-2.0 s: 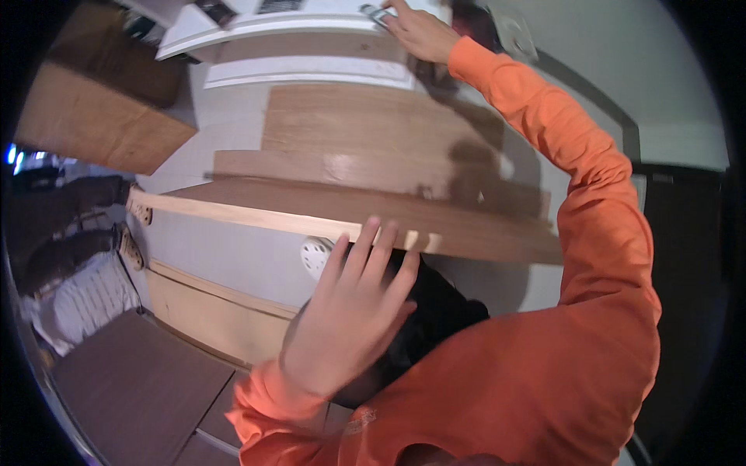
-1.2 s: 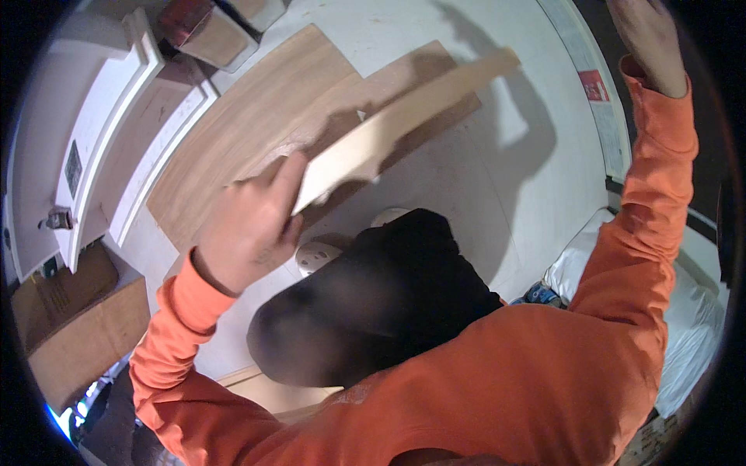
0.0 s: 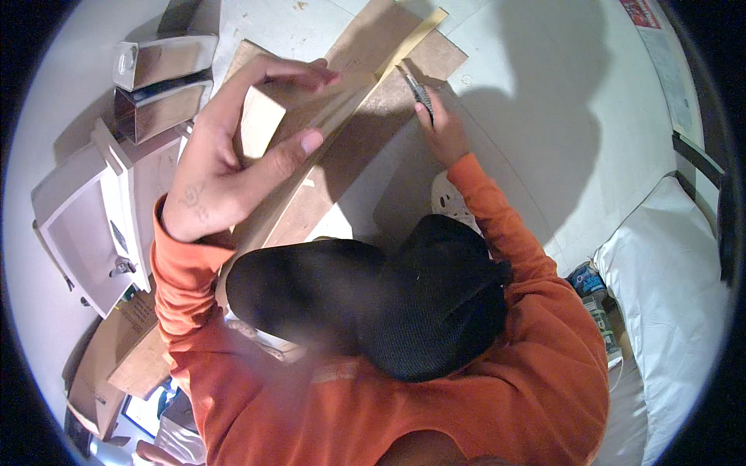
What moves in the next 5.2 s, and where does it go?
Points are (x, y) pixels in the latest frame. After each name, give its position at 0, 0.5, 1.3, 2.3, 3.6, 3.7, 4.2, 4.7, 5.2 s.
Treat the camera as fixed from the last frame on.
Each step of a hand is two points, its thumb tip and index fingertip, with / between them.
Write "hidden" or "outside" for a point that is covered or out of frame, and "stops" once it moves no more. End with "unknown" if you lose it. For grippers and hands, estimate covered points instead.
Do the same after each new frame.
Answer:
utility knife: (417, 91) (399, 91) (386, 92) stops
large edge-banded wooden panel: (280, 146) (278, 139) (275, 150) (282, 158) (267, 155) stops
excess piece of edge banding strip: (415, 38) (381, 26) (360, 33) (343, 24) (370, 41) (370, 41) (370, 39) (362, 38) (357, 40)
left hand: (316, 136)/(319, 86) (301, 141)/(305, 114) (297, 136)/(306, 105) (310, 129)/(304, 115) (298, 141)/(299, 113) (299, 140)/(300, 112) (303, 142)/(299, 114) (306, 142)/(299, 115) (308, 139)/(298, 115)
right hand: (417, 105)/(427, 93) (393, 103)/(403, 93) (383, 109)/(393, 100) stops

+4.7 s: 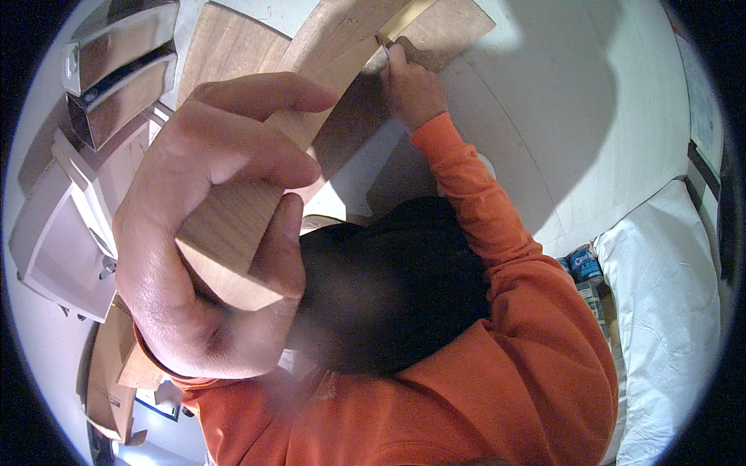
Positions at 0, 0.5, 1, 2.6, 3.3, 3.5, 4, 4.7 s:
utility knife: (387, 51) (383, 50) (382, 49) (384, 51) (387, 59) (392, 67) (384, 46) (382, 44)
large edge-banded wooden panel: (242, 221) (240, 221) (241, 216) (235, 207) (238, 229) (247, 218) (261, 203) (252, 197)
excess piece of edge banding strip: (407, 17) (397, 19) (397, 28) (423, 56) (388, 89) (405, 90) (442, 92) (418, 91)
left hand: (299, 216)/(280, 168) (302, 211)/(278, 170) (297, 215)/(277, 167) (272, 217)/(288, 154) (274, 209)/(279, 154) (285, 209)/(291, 146) (294, 201)/(316, 151) (280, 199)/(300, 133)
right hand: (383, 68)/(395, 61) (382, 70)/(394, 62) (383, 70)/(393, 63) (383, 64)/(393, 60) (382, 76)/(394, 69) (391, 87)/(399, 80) (382, 60)/(395, 51) (380, 61)/(391, 53)

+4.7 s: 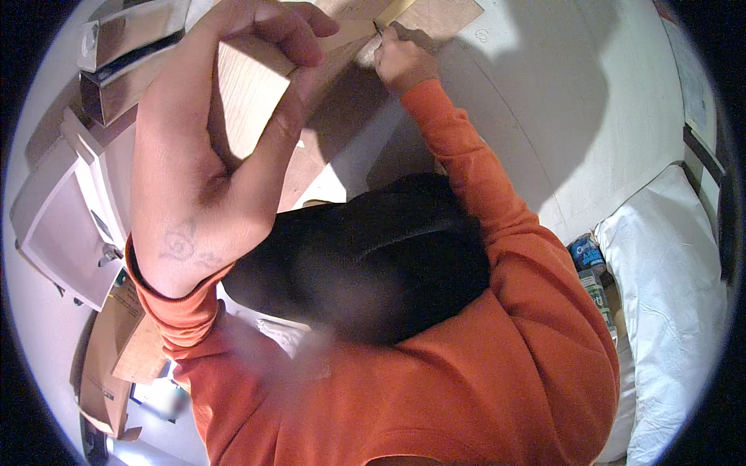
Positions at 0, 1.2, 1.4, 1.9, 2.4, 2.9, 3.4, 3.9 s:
utility knife: (380, 33) (407, 20) (400, 7) outside (45, 229) outside (500, 4) (452, 18)
large edge-banded wooden panel: (259, 93) (274, 143) (239, 175) (208, 253) (212, 250) (214, 260) (209, 281) (240, 202)
excess piece of edge banding strip: (396, 10) outside outside hidden hidden hidden hidden hidden
left hand: (282, 100)/(305, 41) (270, 84)/(212, 18) (248, 151)/(179, 139) (215, 231)/(186, 246) (216, 233)/(185, 243) (212, 272)/(180, 281) (211, 289)/(192, 294) (208, 270)/(195, 269)
right hand: (378, 48)/(389, 42) (393, 35)/(401, 14) (385, 20)/(401, 3) unknown

